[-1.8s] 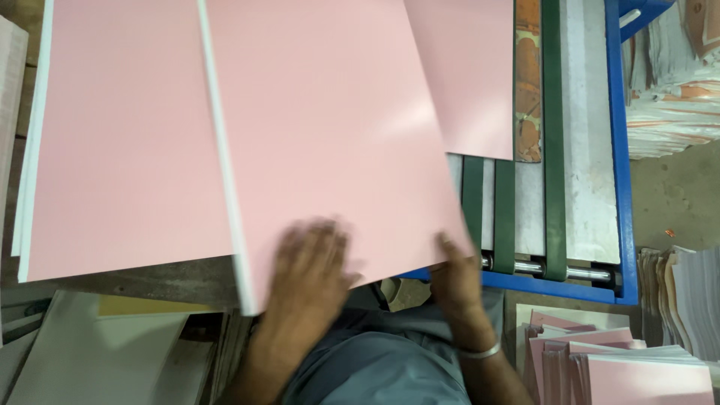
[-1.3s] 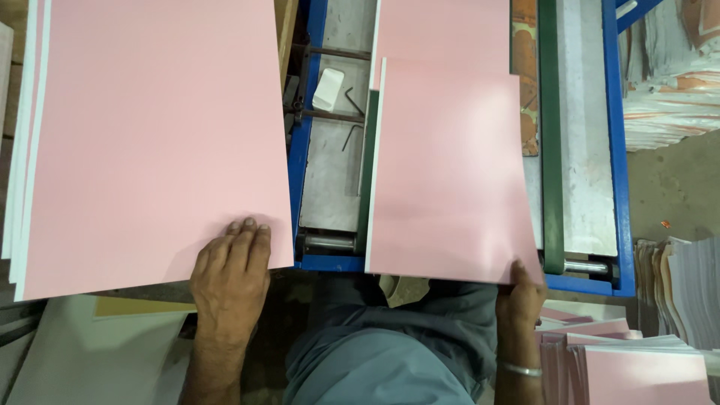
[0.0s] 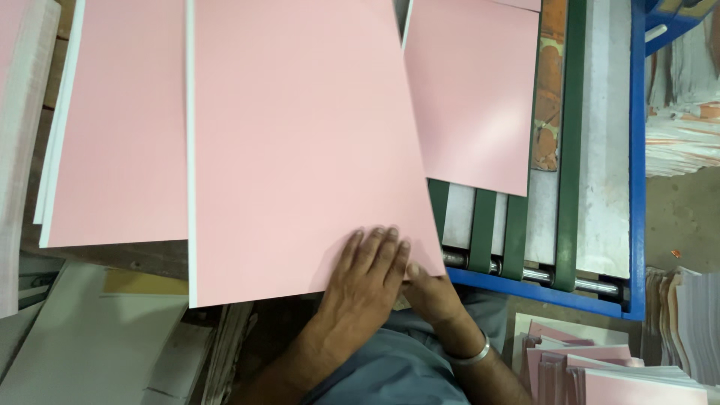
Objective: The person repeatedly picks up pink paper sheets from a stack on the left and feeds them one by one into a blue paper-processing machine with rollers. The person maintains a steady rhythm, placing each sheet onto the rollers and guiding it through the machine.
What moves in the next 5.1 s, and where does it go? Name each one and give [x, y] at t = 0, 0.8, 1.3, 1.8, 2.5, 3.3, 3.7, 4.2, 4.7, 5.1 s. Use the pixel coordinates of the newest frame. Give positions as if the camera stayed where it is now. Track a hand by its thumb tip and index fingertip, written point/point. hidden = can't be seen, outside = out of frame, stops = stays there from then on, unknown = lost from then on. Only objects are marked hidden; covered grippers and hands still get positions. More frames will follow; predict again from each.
pink paper sheet: [304, 135] [472, 182] [481, 157] [539, 36] [539, 36] [539, 36] [539, 36] hidden hidden hidden
pink paper sheet: [126, 118] [196, 118] [207, 113] [193, 107] [423, 137] [477, 174] [463, 126] [485, 36] stops
pink paper sheet: hidden hidden hidden [294, 197] [294, 197] [215, 110] [192, 135] [206, 189] [364, 154] [427, 186]
pink paper sheet: hidden hidden hidden hidden hidden hidden hidden [130, 174] [130, 174] [156, 127]
left hand: [400, 281]/[400, 241] [281, 218]/[285, 212] [293, 248]/[291, 218] [226, 233]/[238, 207] [313, 252]/[289, 208] [276, 239]/[275, 218] [249, 256]/[245, 228] [285, 308]/[279, 259] [226, 281]/[184, 245] [226, 235]/[210, 218]
right hand: [412, 264]/[399, 237] [521, 286]/[529, 276] [518, 254]/[525, 253] [478, 246]/[467, 235] [508, 235]/[510, 222] [519, 275]/[520, 270] [494, 215]/[486, 211] [369, 294]/[352, 266] [456, 225]/[455, 214] [492, 286]/[494, 275]

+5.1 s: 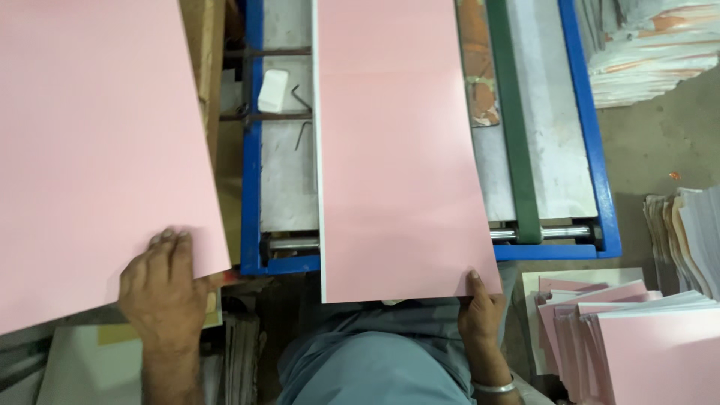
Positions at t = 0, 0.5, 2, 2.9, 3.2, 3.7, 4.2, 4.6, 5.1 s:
pink paper sheet: [399, 182] [433, 149] [410, 21] [410, 21] [410, 21] hidden hidden hidden hidden
pink paper sheet: [96, 146] [145, 137] [437, 171] [424, 118] [386, 17] stops
pink paper sheet: hidden hidden [148, 134] [154, 135] [163, 135] [356, 144] [438, 182] [436, 158] [434, 19]
pink paper sheet: hidden hidden hidden hidden hidden [114, 139] [148, 143] [152, 136] [135, 144]
left hand: [201, 250]/[182, 235] [247, 232]/[250, 218] [244, 231]/[248, 216] [242, 250]/[245, 220] [247, 253]/[248, 204] [303, 250]/[276, 209] [247, 233]/[247, 213] [251, 234]/[248, 219] [242, 256]/[243, 220]
right hand: [475, 274]/[476, 263] [497, 225]/[502, 219] [510, 258]/[515, 249] [473, 222]/[461, 217] [431, 241]/[417, 228] [473, 221]/[471, 208] [508, 273]/[513, 261] [506, 244]/[510, 246] [463, 224]/[452, 217]

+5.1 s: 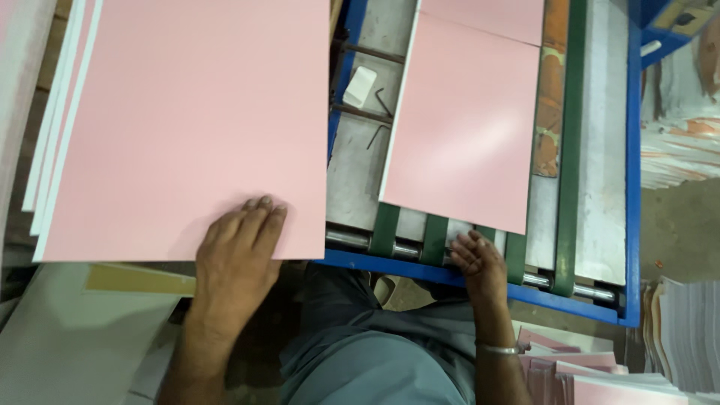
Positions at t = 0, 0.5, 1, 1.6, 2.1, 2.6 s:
pink paper sheet: [197, 118] [292, 149] [469, 166] [490, 165] [516, 100] [516, 100]
pink paper sheet: hidden [134, 118] [193, 111] [203, 105] [200, 99] [315, 140]
left hand: [271, 243]/[279, 208] [403, 289]/[402, 242] [287, 222]/[292, 194] [284, 219]/[290, 202] [277, 239]/[288, 210] [393, 282]/[401, 243]
right hand: [482, 240]/[471, 231] [420, 255]/[410, 235] [528, 253]/[540, 241] [516, 264]/[522, 261] [493, 239]/[482, 231] [417, 268]/[398, 247]

